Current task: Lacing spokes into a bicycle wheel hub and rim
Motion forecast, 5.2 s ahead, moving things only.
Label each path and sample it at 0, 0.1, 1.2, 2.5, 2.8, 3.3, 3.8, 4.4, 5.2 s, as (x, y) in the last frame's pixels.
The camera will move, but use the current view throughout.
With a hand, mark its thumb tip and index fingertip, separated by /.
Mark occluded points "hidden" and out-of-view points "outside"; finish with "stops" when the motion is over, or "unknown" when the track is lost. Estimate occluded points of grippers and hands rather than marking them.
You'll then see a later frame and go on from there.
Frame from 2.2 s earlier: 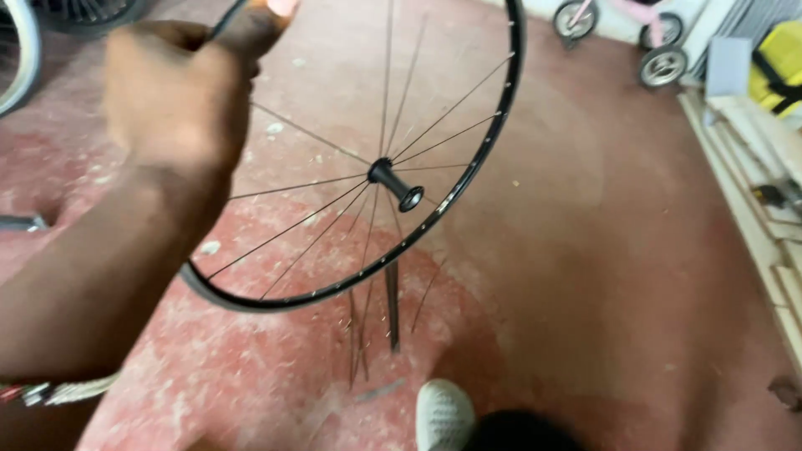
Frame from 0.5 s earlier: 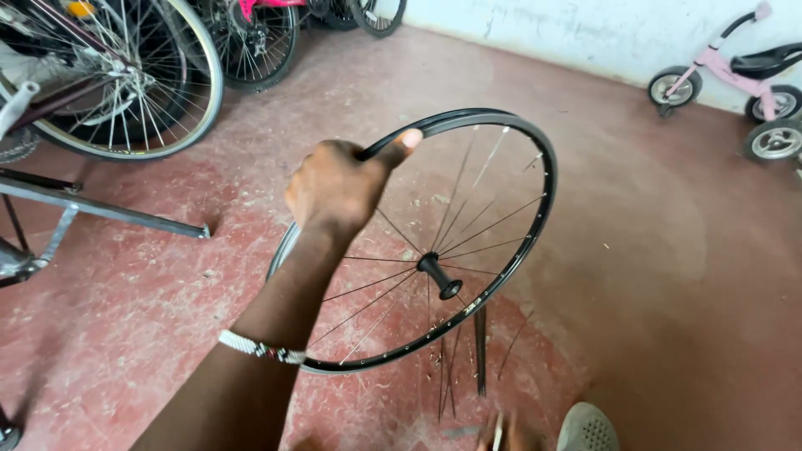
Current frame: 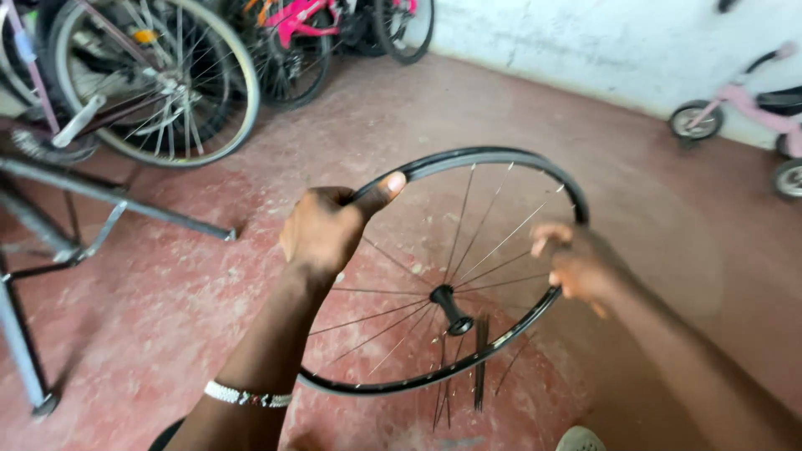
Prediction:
black and silver spoked bicycle wheel without tire: (442, 294) (445, 300) (487, 278) (522, 238) (523, 225) (525, 220) (513, 235) (430, 346) (431, 337)
left hand: (391, 187)/(360, 232) (389, 187)/(361, 230) (346, 200)/(355, 237) (353, 249)/(351, 246) (368, 276)/(366, 270) (377, 280)/(368, 270) (360, 259)/(355, 251) (385, 223)/(403, 201) (411, 225)/(423, 210)
right hand: (547, 246)/(535, 236) (546, 240)/(538, 231) (496, 270)/(498, 286) (499, 237)/(514, 230) (498, 222)/(513, 216) (497, 214)/(512, 209) (493, 235)/(506, 235) (439, 366)/(436, 360) (453, 306)/(458, 310)

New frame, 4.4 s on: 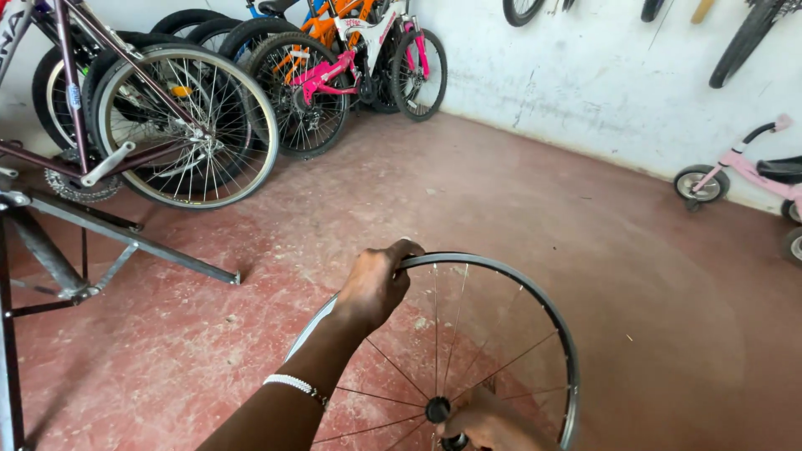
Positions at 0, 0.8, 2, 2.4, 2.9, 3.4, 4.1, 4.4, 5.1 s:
small round spoke wrench: hidden hidden (473, 316) (474, 317) (463, 321) (465, 316) (467, 313) (487, 305) (464, 330)
left hand: (399, 278)/(418, 257) (424, 280)/(437, 266) (437, 286)/(451, 273) (436, 287)/(451, 275) (437, 289)/(453, 276) stops
right hand: (447, 430)/(445, 422) (464, 364)/(469, 369) (481, 305)/(475, 314) (470, 328)/(471, 312) (469, 325)/(466, 317) (474, 320)/(473, 306) (466, 321)/(471, 313) (489, 306)/(480, 295) (467, 328)/(472, 318)

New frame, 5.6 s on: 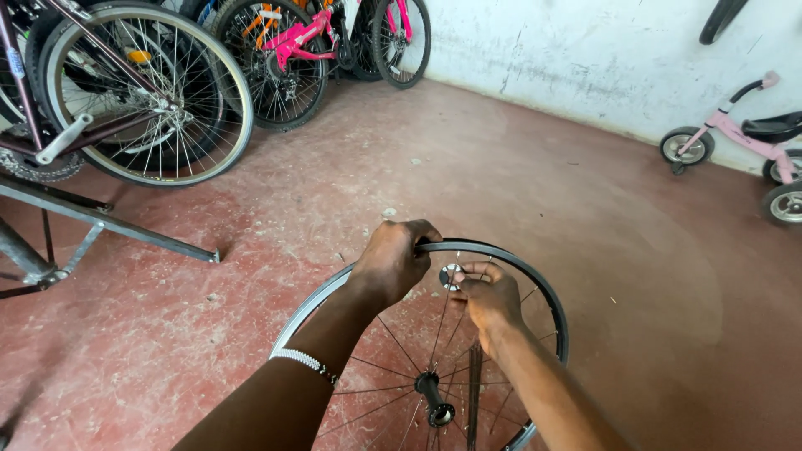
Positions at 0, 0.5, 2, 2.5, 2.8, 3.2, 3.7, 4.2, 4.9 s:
small round spoke wrench: (451, 277) (455, 283) (462, 267) (457, 262) (459, 267) (456, 267) (464, 266) (461, 259) (463, 276)
right hand: (462, 279)/(466, 269) (458, 287)/(468, 281) (448, 274)/(467, 273) (472, 271)/(472, 255) (474, 257)/(459, 261) (466, 260)/(458, 261) (483, 251)/(465, 265) (453, 261)/(452, 257) (470, 281)/(463, 277)

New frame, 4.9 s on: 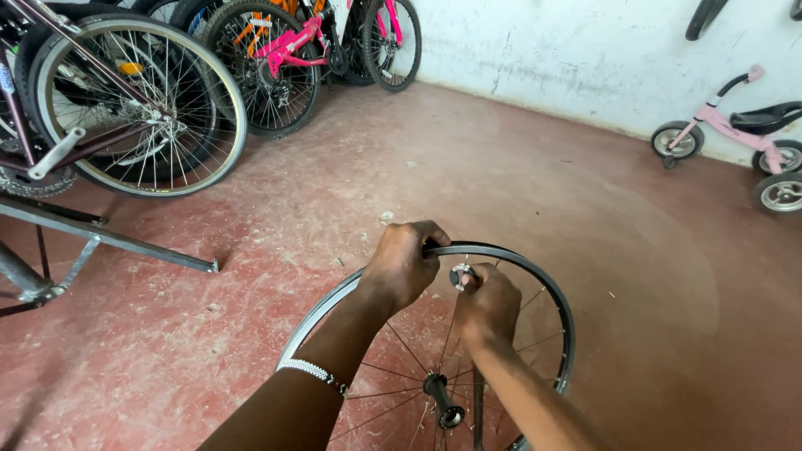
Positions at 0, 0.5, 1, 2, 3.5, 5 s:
left hand: (431, 262)/(446, 249) (432, 260)/(450, 249) (446, 263)/(463, 252) (449, 264)/(455, 245) (427, 272)/(437, 250) (427, 269)/(436, 252)
right hand: (469, 281)/(462, 277) (481, 274)/(488, 268) stops

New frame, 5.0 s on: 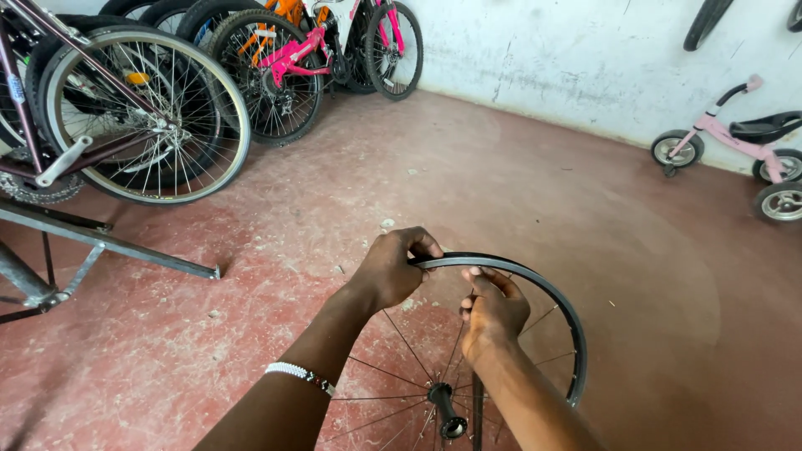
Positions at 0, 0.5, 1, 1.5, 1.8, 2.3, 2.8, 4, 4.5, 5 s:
black and silver spoked bicycle wheel without tire: (440, 393) (440, 393) (438, 391) (444, 353) (433, 348) (414, 354) (404, 350) (419, 353) (427, 319) (421, 229)
left hand: (428, 277)/(437, 260) (426, 274)/(437, 256) (425, 273)/(441, 254) (428, 269)/(443, 247) (418, 259)/(433, 238) (414, 261)/(426, 235) (417, 251)/(417, 230) (351, 264)/(343, 226) (342, 226)/(341, 233) (341, 208)/(346, 196)
right hand: (472, 274)/(486, 272) (477, 275)/(479, 272) (473, 270)/(484, 268) (481, 259)/(482, 256) (468, 252)/(472, 248) (462, 241)/(460, 252) (458, 243)/(448, 233) (509, 294)/(497, 257) (543, 263)/(561, 260) (525, 214)/(534, 207)

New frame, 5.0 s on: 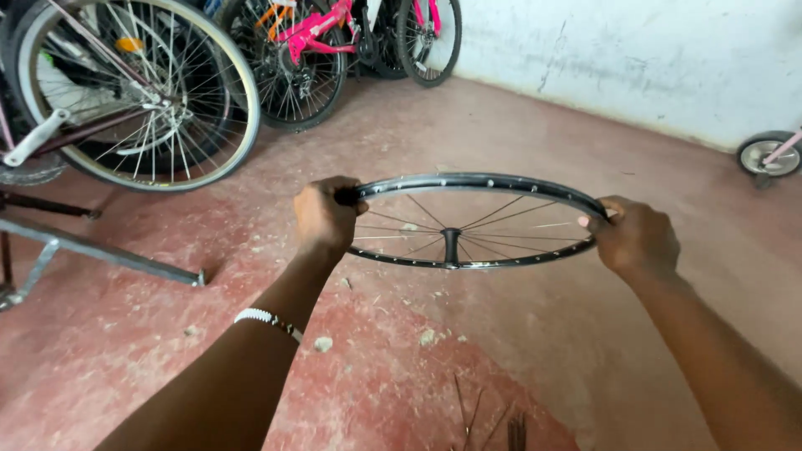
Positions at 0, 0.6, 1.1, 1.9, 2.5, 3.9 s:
black and silver spoked bicycle wheel without tire: (451, 234) (452, 222) (454, 245) outside outside outside
left hand: (353, 206)/(360, 191) (386, 190)/(383, 173) (373, 184)/(385, 173) (336, 311)/(345, 284) (300, 358)/(302, 329) (497, 354)/(502, 351)
right hand: (587, 220)/(598, 212) (583, 201)/(593, 196) (592, 204)/(607, 197) (588, 357)/(607, 306) (565, 404)/(549, 370) (533, 351)/(510, 313)

